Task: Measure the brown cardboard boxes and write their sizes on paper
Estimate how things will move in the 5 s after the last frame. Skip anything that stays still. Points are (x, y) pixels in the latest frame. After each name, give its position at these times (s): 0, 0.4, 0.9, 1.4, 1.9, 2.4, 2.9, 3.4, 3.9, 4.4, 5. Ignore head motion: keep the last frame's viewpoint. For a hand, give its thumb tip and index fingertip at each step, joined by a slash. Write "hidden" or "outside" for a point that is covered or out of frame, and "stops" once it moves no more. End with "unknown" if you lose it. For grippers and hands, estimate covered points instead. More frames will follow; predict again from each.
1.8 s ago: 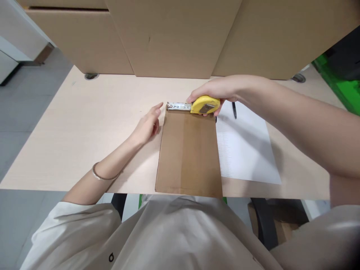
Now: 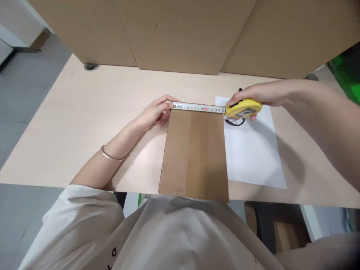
small brown cardboard box: (196, 151) (196, 151) (196, 151) (181, 140) (190, 136) (191, 138) (191, 138) (191, 138) (191, 138) (191, 138) (190, 141)
yellow tape measure: (244, 108) (242, 109) (238, 110) (249, 118) (264, 166) (232, 110) (223, 108) (260, 114) (259, 118) (260, 120) (256, 113)
right hand: (220, 103)/(226, 115) (218, 103)/(224, 115) (228, 99)/(219, 112) (241, 103)/(234, 116) (246, 151)/(242, 166) (204, 103)/(211, 110) (199, 104)/(206, 111) (240, 106)/(240, 121) (236, 112)/(239, 122) (238, 113)/(240, 125) (239, 99)/(235, 113)

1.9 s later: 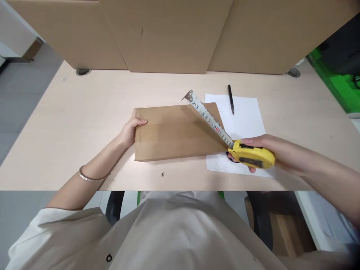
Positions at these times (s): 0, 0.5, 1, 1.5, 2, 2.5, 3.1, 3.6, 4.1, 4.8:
yellow tape measure: (253, 155) (220, 105) (212, 104) (247, 107) (246, 111) (247, 114) (242, 106) (200, 87) (183, 103) (189, 107)
black pen: (231, 99) (231, 99) (231, 99) (231, 99) (231, 99) (231, 99) (231, 99) (231, 99) (231, 99) (250, 81)
left hand: (147, 121)/(146, 114) (143, 98)/(153, 108) (148, 106)/(151, 107) (148, 105)/(151, 108) (148, 105)/(151, 108) (137, 96)/(152, 106) (142, 147)/(149, 111) (171, 173)/(153, 134) (185, 162)/(158, 132) (216, 203)/(223, 174)
right hand: (233, 141)/(231, 157) (192, 100)/(200, 106) (188, 101)/(196, 107) (228, 101)/(229, 115) (225, 107)/(228, 116) (226, 108)/(229, 119) (224, 93)/(221, 107) (179, 73)/(188, 85) (168, 106)/(171, 93) (236, 90)/(238, 100)

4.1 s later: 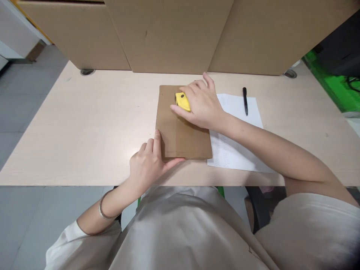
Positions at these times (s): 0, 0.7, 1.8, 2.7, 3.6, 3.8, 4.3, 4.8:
black pen: (245, 101) (249, 81) (255, 93) (254, 93) (254, 94) (256, 92) (235, 84) (226, 96)
left hand: (186, 158)/(160, 130) (216, 199)/(223, 171) (210, 189)/(222, 174) (210, 189)/(222, 173) (210, 190)/(222, 174) (210, 190)/(223, 174) (210, 190)/(222, 173) (216, 196)/(222, 172)
right hand: (170, 103)/(173, 92) (235, 90)/(237, 99) (221, 106)/(233, 106) (219, 106)/(231, 108) (218, 107)/(231, 109) (221, 106)/(232, 108) (224, 100)/(238, 107) (218, 96)/(226, 96)

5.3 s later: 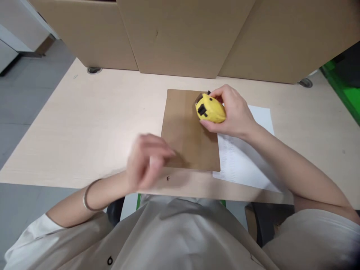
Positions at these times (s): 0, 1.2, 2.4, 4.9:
small brown cardboard box: (190, 128) (189, 122) (191, 126) (190, 144)
yellow tape measure: (210, 110) hidden (226, 66) (209, 99)
left hand: (165, 152)/(174, 151) (186, 124)/(178, 89) (182, 58)/(185, 72) (169, 122)/(173, 123)

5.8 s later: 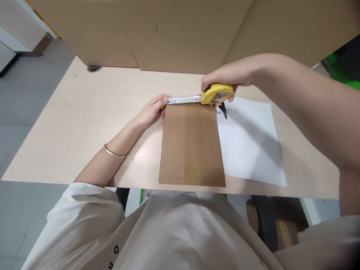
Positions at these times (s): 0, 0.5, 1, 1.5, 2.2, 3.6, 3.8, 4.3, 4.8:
small brown cardboard box: (192, 142) (192, 142) (192, 142) (193, 139) (194, 125) (192, 131) stops
yellow tape measure: (217, 94) (232, 101) (236, 98) (234, 103) (275, 157) (237, 104) (258, 109) (255, 112) (233, 115)
left hand: (171, 96)/(173, 102) (170, 97)/(172, 102) (156, 140)/(152, 121) (165, 179)/(156, 155) (163, 101)/(162, 97) (156, 103)/(157, 104) (157, 104)/(158, 105) (158, 102)/(157, 105) (146, 92)/(141, 87)
right hand: (199, 92)/(205, 102) (211, 99)/(216, 110) (218, 92)/(218, 103) (224, 92)/(222, 106) (253, 135)/(244, 153) (213, 96)/(221, 111) (238, 101)/(242, 116) (230, 107)/(235, 120) unknown

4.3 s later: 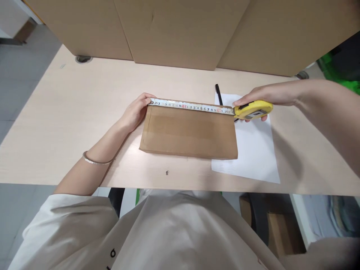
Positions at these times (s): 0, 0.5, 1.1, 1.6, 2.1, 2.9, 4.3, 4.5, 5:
yellow tape measure: (253, 110) (232, 113) (204, 116) stops
black pen: (219, 96) (219, 96) (219, 96) (220, 93) (265, 101) (271, 104) stops
left hand: (154, 97)/(153, 101) (141, 86)/(136, 81) (210, 188)/(210, 189) (221, 199)/(227, 172) stops

